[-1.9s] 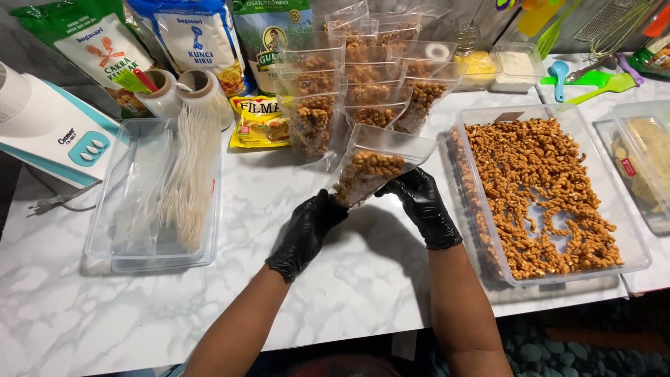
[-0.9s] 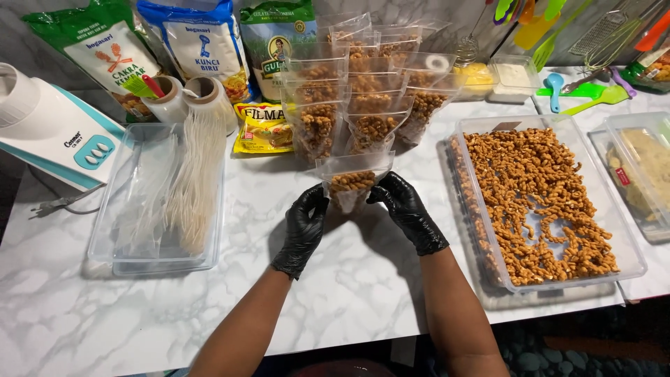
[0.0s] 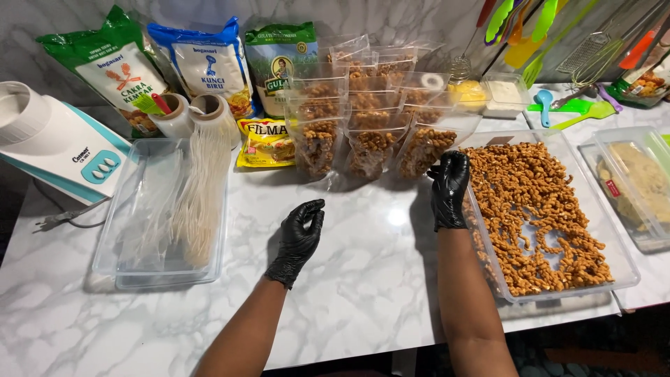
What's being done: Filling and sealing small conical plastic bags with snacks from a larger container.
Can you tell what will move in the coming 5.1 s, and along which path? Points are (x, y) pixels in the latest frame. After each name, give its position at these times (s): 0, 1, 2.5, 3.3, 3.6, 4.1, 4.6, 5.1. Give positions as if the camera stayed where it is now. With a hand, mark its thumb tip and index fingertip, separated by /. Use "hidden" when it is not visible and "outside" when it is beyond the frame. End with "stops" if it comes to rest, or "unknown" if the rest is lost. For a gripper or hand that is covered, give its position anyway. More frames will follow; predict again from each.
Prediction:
empty clear conical plastic bag: hidden hidden hidden hidden hidden (128, 185) (133, 193) (143, 203)
left hand: (320, 212)/(323, 203) (321, 213)/(323, 204) (307, 209)/(310, 200) (238, 217)/(238, 203) (157, 220)/(137, 220) (105, 232)/(102, 226) (129, 229)/(117, 225) (157, 240)/(130, 250)
right hand: (448, 156)/(450, 155) (441, 152)/(441, 151) (420, 168)/(432, 156) (423, 226)/(422, 214) (434, 224)/(425, 216) (421, 235)/(417, 225) (420, 238)/(423, 221) (424, 237)/(425, 218)

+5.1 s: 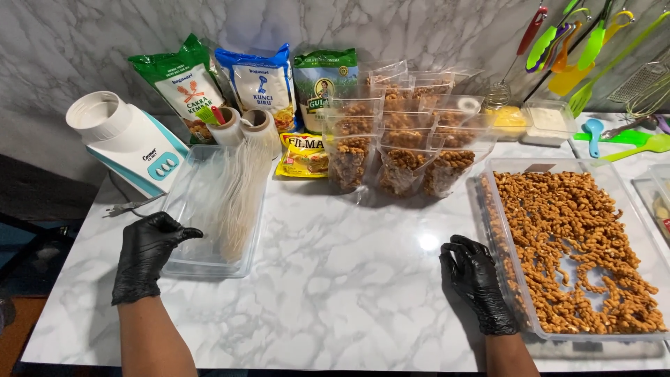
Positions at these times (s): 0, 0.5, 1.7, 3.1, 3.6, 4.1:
empty clear conical plastic bag: (195, 199) (132, 164) (345, 255) (336, 267) (332, 259) (369, 222)
left hand: (202, 233)/(180, 239) (111, 199)/(107, 212) (369, 231)/(368, 223) (364, 248)/(370, 225) (369, 247)/(371, 233) (330, 216)/(324, 203)
right hand: (452, 260)/(454, 240) (447, 262)/(451, 241) (378, 251)/(369, 245) (379, 246)/(378, 242) (375, 270)/(374, 259) (399, 231)/(401, 225)

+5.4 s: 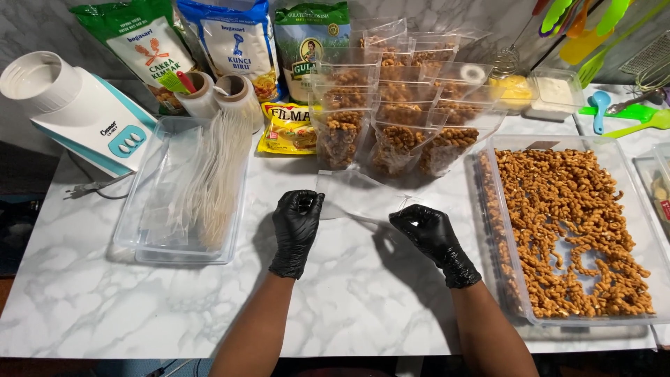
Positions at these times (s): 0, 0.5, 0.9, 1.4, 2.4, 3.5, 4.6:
empty clear conical plastic bag: (358, 199) (355, 197) (358, 205) (360, 208) (365, 205) (369, 203) (364, 214)
left hand: (320, 195)/(312, 193) (317, 194)/(312, 195) (326, 201)/(322, 205) (323, 205)/(322, 205) (313, 196)/(319, 191) (322, 201)/(316, 191) (320, 204)/(319, 216)
right hand: (391, 223)/(394, 215) (396, 215)/(395, 204) (395, 211)/(391, 208) (403, 206)/(397, 209) (393, 234)/(390, 207) (403, 225)/(401, 219) (392, 232)/(389, 215)

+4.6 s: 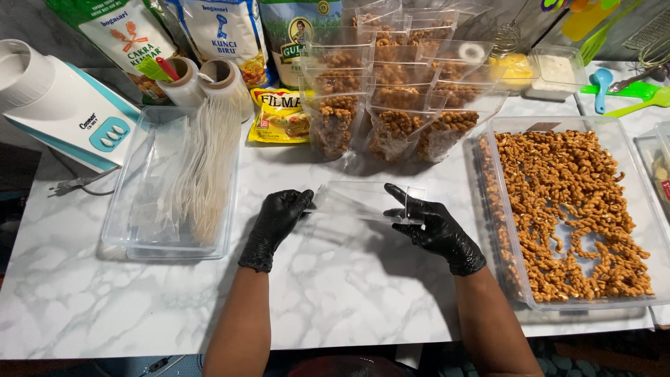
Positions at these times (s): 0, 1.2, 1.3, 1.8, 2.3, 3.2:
empty clear conical plastic bag: (361, 203) (351, 214) (350, 213) (361, 196) (357, 195) (341, 204)
left hand: (316, 194)/(315, 206) (305, 196)/(307, 204) (302, 191)/(306, 197) (314, 206)/(312, 183) (328, 204)/(286, 163) (347, 209)/(325, 190)
right hand: (390, 222)/(387, 204) (392, 230)/(378, 202) (392, 230)/(375, 200) (390, 220)/(385, 205) (383, 222)/(383, 192) (374, 223)/(369, 214)

